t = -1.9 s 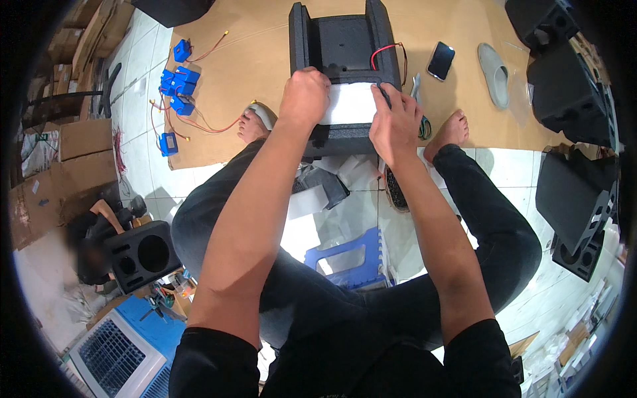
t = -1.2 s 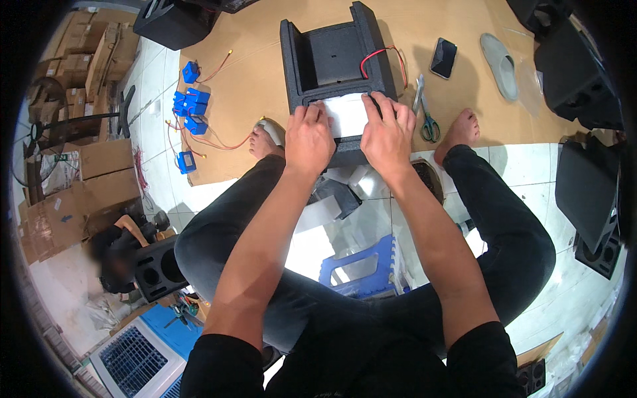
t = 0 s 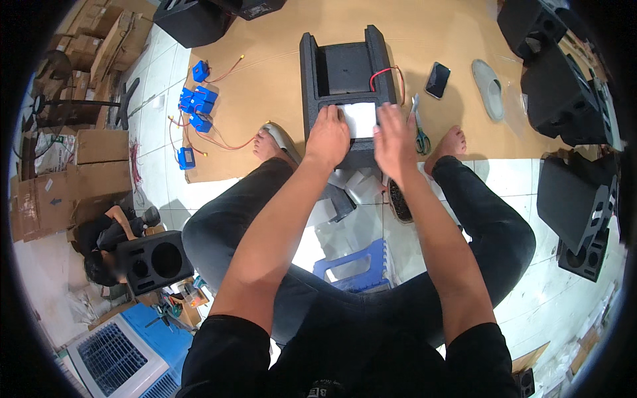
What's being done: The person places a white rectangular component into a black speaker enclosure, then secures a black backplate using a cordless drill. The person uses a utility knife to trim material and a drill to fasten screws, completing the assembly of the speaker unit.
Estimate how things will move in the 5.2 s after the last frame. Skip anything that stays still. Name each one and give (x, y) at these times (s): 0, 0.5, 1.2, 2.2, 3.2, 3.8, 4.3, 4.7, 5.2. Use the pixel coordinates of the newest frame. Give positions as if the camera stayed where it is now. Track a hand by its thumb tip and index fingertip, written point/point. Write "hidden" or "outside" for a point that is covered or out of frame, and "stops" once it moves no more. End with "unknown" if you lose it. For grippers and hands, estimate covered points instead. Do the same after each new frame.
translucent plastic wrapper: (321, 212) (321, 212) (321, 212) (317, 225) hidden hidden hidden hidden hidden
left hand: (347, 129)/(339, 110) (360, 124)/(342, 101) (351, 123)/(339, 105) stops
right hand: (378, 129)/(385, 109) (420, 168)/(427, 164) (383, 200)/(384, 198) (337, 210)/(341, 209) (321, 231)/(319, 228) (354, 206)/(353, 201) (352, 201)/(352, 193) (353, 217)/(354, 207) (444, 226)/(428, 217)

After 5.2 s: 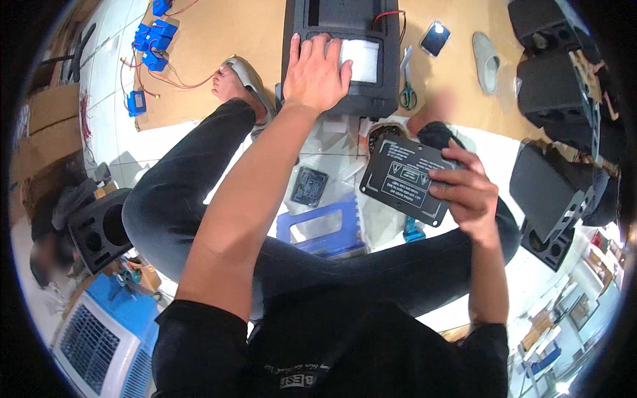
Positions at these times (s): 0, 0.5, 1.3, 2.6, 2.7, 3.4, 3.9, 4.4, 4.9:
black backplate with white warning text: (408, 179) (419, 160) (355, 75) (345, 71) (347, 71) (345, 64) (346, 64) (347, 66) (346, 60)
left hand: (348, 64)/(337, 41) (343, 60)/(332, 38) (353, 58)/(355, 53) (328, 94)/(331, 62) (327, 94)/(331, 62) (328, 89)/(329, 54) (327, 84)/(329, 53) (325, 71)/(329, 58) (321, 63)/(323, 61)
right hand: (445, 199)/(432, 188) (448, 195)/(443, 182) (379, 97)/(363, 69) (355, 102)/(357, 71) (355, 102)/(356, 72) (354, 96)/(355, 67) (355, 93)/(356, 67) (357, 83)/(353, 65) (355, 80)/(352, 61)

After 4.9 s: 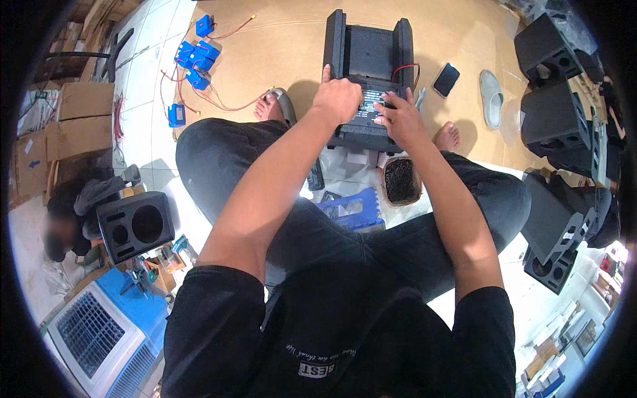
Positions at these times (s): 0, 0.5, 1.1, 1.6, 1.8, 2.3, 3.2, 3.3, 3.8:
left hand: (351, 106)/(352, 104) (351, 98)/(346, 56) (361, 98)/(341, 58) (365, 101)/(360, 81) (364, 100)/(360, 79) (363, 99)/(358, 76) (363, 101)/(357, 78) (365, 101)/(358, 78) (371, 101)/(362, 81)
right hand: (377, 121)/(375, 105) (377, 120)/(375, 106) (375, 121)/(374, 108) (332, 166)/(335, 161) (327, 209)/(326, 208) (417, 171)/(420, 167) (385, 182)/(390, 179) (389, 182)/(391, 183) (425, 133)/(423, 129)

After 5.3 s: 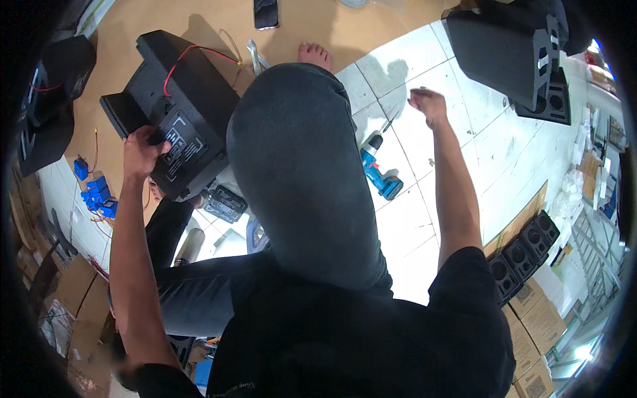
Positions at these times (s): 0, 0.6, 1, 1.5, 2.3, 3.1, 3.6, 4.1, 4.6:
black backplate with white warning text: (179, 145) (161, 159) (162, 156) (161, 159) (181, 143) (190, 138) (188, 143) (189, 144) (189, 136)
teal cordless drill: (374, 165) (374, 165) (374, 165) (374, 165) (392, 153) (426, 233) (301, 173) (270, 173) (92, 151)
small black screw: hidden (393, 119) (393, 118) (392, 119) (423, 86) outside (188, 107) (176, 122) (141, 161)
left hand: (167, 147)/(155, 131) (148, 154)/(142, 139) (149, 153)/(144, 139) (151, 151)/(142, 137) (169, 143)/(157, 128) (185, 131)/(158, 113) (183, 132)/(159, 116) (183, 133)/(171, 121) (179, 130)/(168, 115)
right hand: (412, 94)/(409, 89) (395, 108)/(394, 107) (396, 108)/(395, 106) (397, 113)/(396, 111) (381, 172)/(393, 149) (404, 211)/(396, 176) (307, 170)/(287, 139) (279, 164)/(269, 146) (121, 145)/(138, 114)

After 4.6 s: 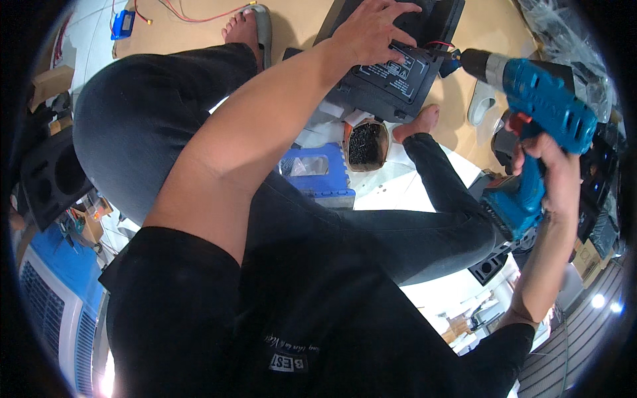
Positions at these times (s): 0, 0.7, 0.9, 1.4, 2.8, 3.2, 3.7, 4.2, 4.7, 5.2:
teal cordless drill: (538, 109) (547, 82) (548, 81) (547, 78) (542, 69) (541, 68) (539, 71) (538, 74) (528, 68) (580, 140)
left hand: (397, 57)/(413, 45) (403, 61)/(412, 46) (403, 60)/(412, 45) (402, 58)/(413, 44) (397, 55)/(404, 38) (397, 56)/(403, 38) (397, 54)/(404, 38) (397, 55)/(403, 38) (398, 54)/(402, 33) (402, 20)/(401, 14)
right hand: (531, 137)/(521, 121) (540, 90)/(524, 90) (539, 88)/(524, 87) (537, 93)/(524, 87) (521, 104)/(516, 103) (521, 101)/(513, 99) (519, 104)/(513, 98) (516, 109)/(512, 106) (530, 107)/(525, 99) (571, 161)/(574, 128)

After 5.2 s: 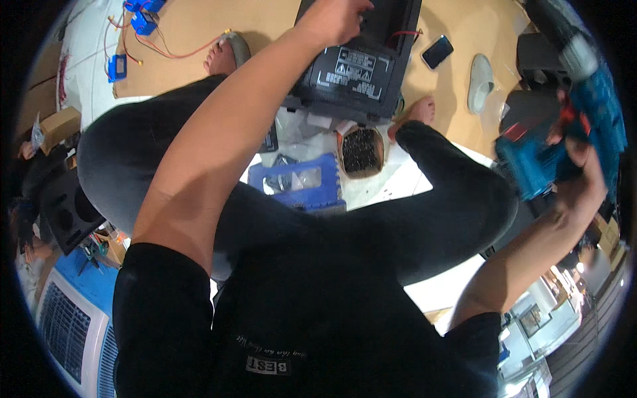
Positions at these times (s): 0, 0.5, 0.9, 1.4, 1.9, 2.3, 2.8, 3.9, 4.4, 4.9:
teal cordless drill: (582, 109) (557, 148) (554, 158) (549, 150) (546, 148) (511, 180) (456, 263) (477, 210) (494, 210) (495, 210)
small black screw: hidden hidden hidden hidden hidden (351, 75) (361, 99) (359, 106) (359, 103) (355, 100)
left hand: (361, 20)/(360, 13) (347, 25)/(357, 22) (343, 22)/(345, 13) (362, 6)/outside outside (339, 77)/(344, 71) (340, 98)/(361, 106) (355, 109)/(366, 107) stops
right hand: (569, 138)/(568, 95) (540, 162)/(549, 132) (535, 165)/(542, 136) (527, 162)/(533, 132) (519, 161)/(525, 138) (487, 208)/(496, 165) (424, 287)/(443, 249) (464, 231)/(473, 206) (488, 228)/(496, 190) (484, 227)/(491, 193)

